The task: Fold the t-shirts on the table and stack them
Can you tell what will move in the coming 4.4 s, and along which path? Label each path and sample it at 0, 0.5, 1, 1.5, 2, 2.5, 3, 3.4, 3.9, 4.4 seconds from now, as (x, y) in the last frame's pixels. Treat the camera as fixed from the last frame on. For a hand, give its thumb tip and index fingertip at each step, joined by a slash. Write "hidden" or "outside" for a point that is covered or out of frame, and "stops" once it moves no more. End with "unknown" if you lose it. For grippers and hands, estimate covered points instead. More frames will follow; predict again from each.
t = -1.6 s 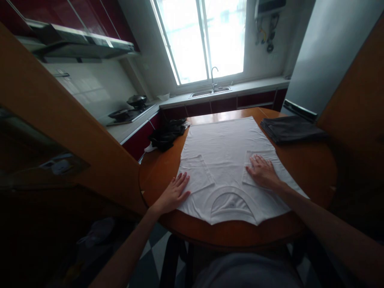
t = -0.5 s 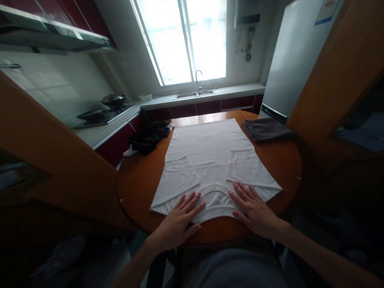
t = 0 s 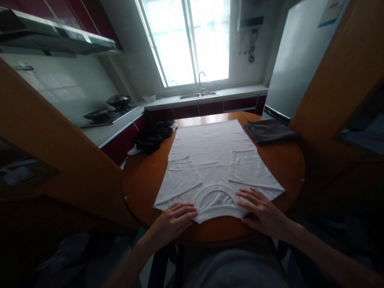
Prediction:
white t-shirt: (214, 165) (214, 165) (213, 166) (214, 163) (211, 149) (210, 146) stops
left hand: (191, 222)/(200, 216) (166, 216)/(177, 212) (154, 206)/(167, 201) (157, 201)/(162, 199) (161, 156)/(161, 156) (169, 151)/(168, 151) (172, 147)/(172, 147) (172, 145)/(172, 145) (184, 142)/(185, 139) (207, 146)/(206, 143)
right hand: (245, 219)/(236, 207) (263, 203)/(255, 205) (273, 195)/(264, 194) (275, 182)/(272, 182) (255, 138)/(256, 138) (246, 138)/(245, 139) (244, 136)/(244, 136) (244, 136)/(244, 136) (237, 135)/(237, 134) (212, 146)/(215, 141)

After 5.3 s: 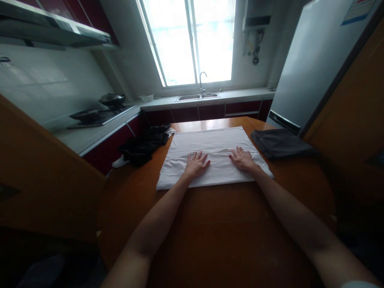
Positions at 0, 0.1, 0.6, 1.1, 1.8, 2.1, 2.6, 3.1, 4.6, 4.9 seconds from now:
white t-shirt: (212, 157) (212, 157) (212, 157) (212, 157) (212, 157) (212, 157) (213, 159) (213, 203) stops
left hand: (209, 162)/(207, 154) (208, 161)/(206, 154) (207, 160)/(203, 154) (202, 156)/(201, 153) (176, 183)/(179, 173) (157, 192)/(164, 187) (154, 193)/(160, 189) (119, 287)/(132, 272) (149, 204)/(148, 201) (149, 202)/(149, 197)
right hand: (230, 156)/(233, 150) (230, 154)/(234, 150) (227, 155)/(230, 151) (228, 158)/(231, 151) (251, 176)/(245, 166) (267, 181)/(258, 176) (272, 180)/(268, 183) (302, 243)/(298, 247) (267, 184)/(267, 184) (267, 182)/(267, 179)

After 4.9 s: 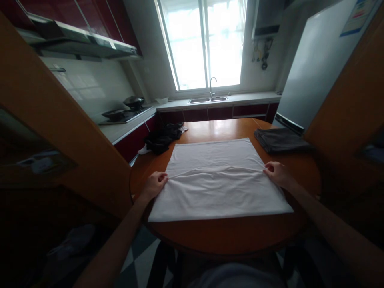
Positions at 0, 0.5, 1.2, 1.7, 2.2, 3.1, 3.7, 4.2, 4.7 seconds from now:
white t-shirt: (218, 178) (217, 180) (217, 180) (217, 180) (217, 180) (217, 180) (219, 180) (218, 191) (218, 187)
left hand: (168, 177)/(168, 175) (210, 185)/(208, 173) (210, 185)/(209, 174) (196, 185)/(195, 174) (183, 189)/(182, 179) (152, 222)/(163, 215) (151, 217)/(162, 210) (138, 229)/(145, 226) (127, 205)/(130, 201)
right hand: (264, 169)/(264, 168) (221, 183)/(221, 171) (234, 181)/(232, 170) (247, 185)/(246, 173) (259, 186)/(254, 177) (290, 214)/(280, 209) (292, 210)/(283, 206) (309, 221)/(301, 217) (316, 192)/(310, 191)

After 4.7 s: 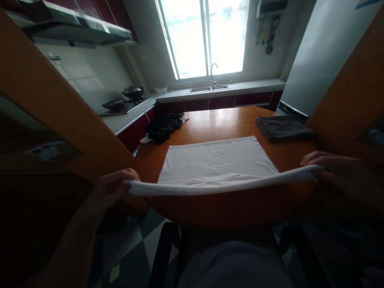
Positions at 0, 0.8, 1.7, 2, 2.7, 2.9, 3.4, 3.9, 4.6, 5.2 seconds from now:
white t-shirt: (217, 168) (213, 154) stops
left hand: (131, 185)/(134, 182) (171, 146)/(170, 146) (173, 145)/(173, 145) (191, 143)/(190, 137) (216, 151)/(215, 144) (216, 150)/(215, 144) (220, 156)/(220, 149) (220, 156)/(220, 148) (222, 155)/(220, 148) (185, 151)/(182, 146)
right hand: (312, 171)/(307, 171) (251, 135)/(252, 137) (249, 136)/(249, 137) (236, 135)/(236, 131) (235, 143)/(239, 137) (243, 139)/(248, 134) (222, 155)/(222, 148) (259, 149)/(262, 142) (226, 153)/(226, 146) (226, 153)/(226, 146)

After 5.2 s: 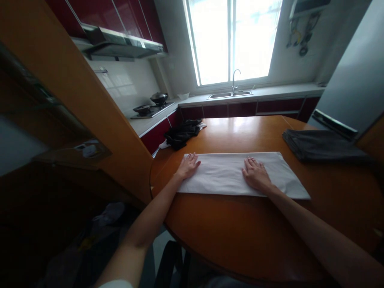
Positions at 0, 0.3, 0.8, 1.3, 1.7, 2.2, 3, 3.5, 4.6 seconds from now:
left hand: (200, 161)/(198, 155) (205, 165)/(203, 157) (199, 175)/(199, 166) (183, 168)/(178, 163) (224, 160)/(221, 153) (225, 162)/(224, 156) (187, 160)/(184, 162) (187, 160)/(184, 158) (181, 183)/(185, 171)
right hand: (244, 169)/(245, 160) (244, 169)/(245, 160) (243, 168)/(245, 159) (243, 168)/(245, 158) (243, 168)/(245, 158) (257, 161)/(265, 155) (250, 163)/(252, 156) (248, 163)/(246, 158) (203, 157)/(205, 158)

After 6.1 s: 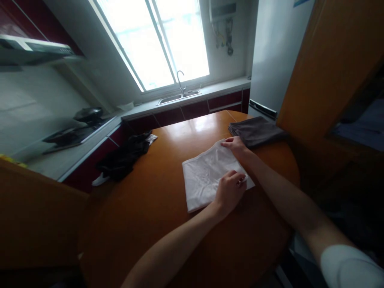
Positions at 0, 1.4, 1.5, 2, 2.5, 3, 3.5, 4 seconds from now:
left hand: (243, 183)/(248, 180) (252, 186)/(254, 188) (254, 188)/(254, 187) (222, 166)/(225, 161) (208, 164)/(204, 156) (210, 165)/(209, 156) (213, 191)/(217, 178) (203, 166)/(203, 157)
right hand: (220, 145)/(223, 144) (223, 145)/(225, 146) (223, 147)/(225, 147) (228, 141)/(226, 141) (216, 159)/(218, 148) (216, 155)/(216, 146) (215, 158)/(216, 150) (215, 158)/(216, 149)

